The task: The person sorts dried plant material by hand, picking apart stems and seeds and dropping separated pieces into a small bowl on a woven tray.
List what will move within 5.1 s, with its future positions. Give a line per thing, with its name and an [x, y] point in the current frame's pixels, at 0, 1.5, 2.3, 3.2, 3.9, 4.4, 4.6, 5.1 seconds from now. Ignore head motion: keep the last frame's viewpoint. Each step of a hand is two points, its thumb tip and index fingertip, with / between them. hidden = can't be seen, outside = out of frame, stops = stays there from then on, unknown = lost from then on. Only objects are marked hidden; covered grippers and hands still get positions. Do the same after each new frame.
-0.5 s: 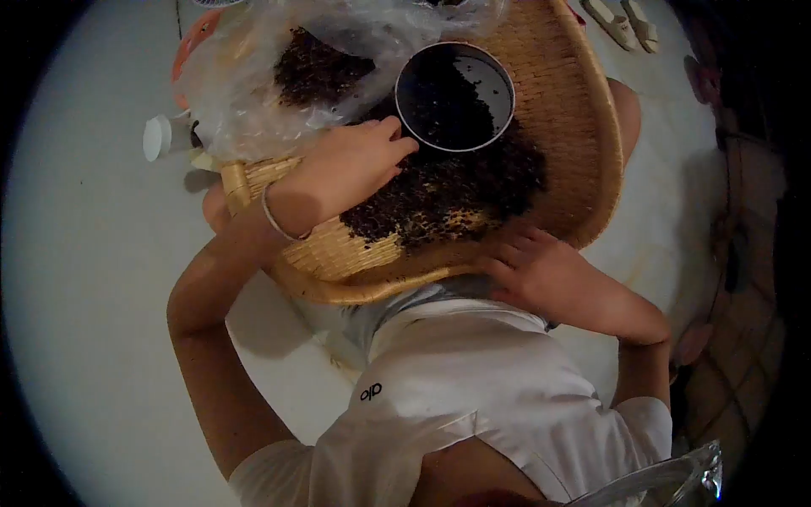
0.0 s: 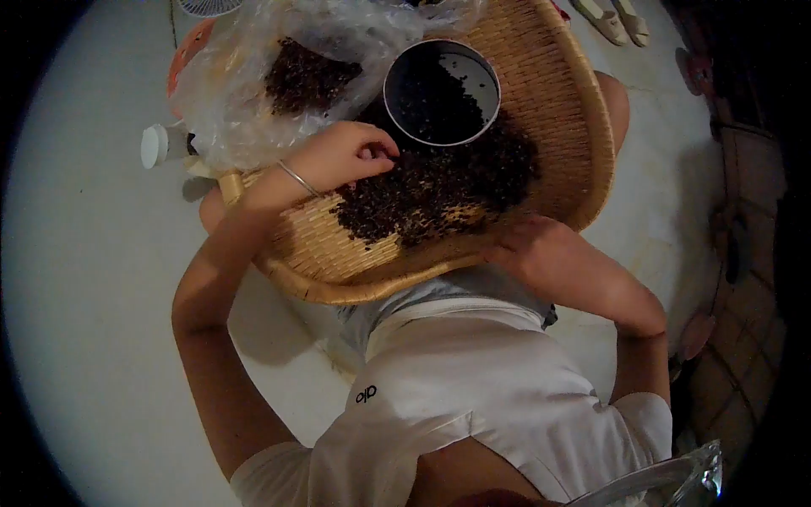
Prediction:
small clump of dried stems and seeds: hidden hidden hidden [439, 45] [412, 50] [422, 52] [421, 54] [421, 59]
left hand: [387, 166]/[392, 151] [392, 209]/[403, 203] [374, 198]/[391, 197] [422, 34]/[443, 56] [399, 23]/[443, 39] [397, 24]/[445, 31] [398, 31]/[439, 38] [398, 38]/[438, 42]
right hand: [513, 268]/[493, 250] [443, 213]/[436, 189] [450, 221]/[441, 199] [451, 56]/[448, 37] [462, 56]/[452, 29] [447, 74]/[445, 41] [447, 69]/[448, 44] [448, 65]/[445, 47]

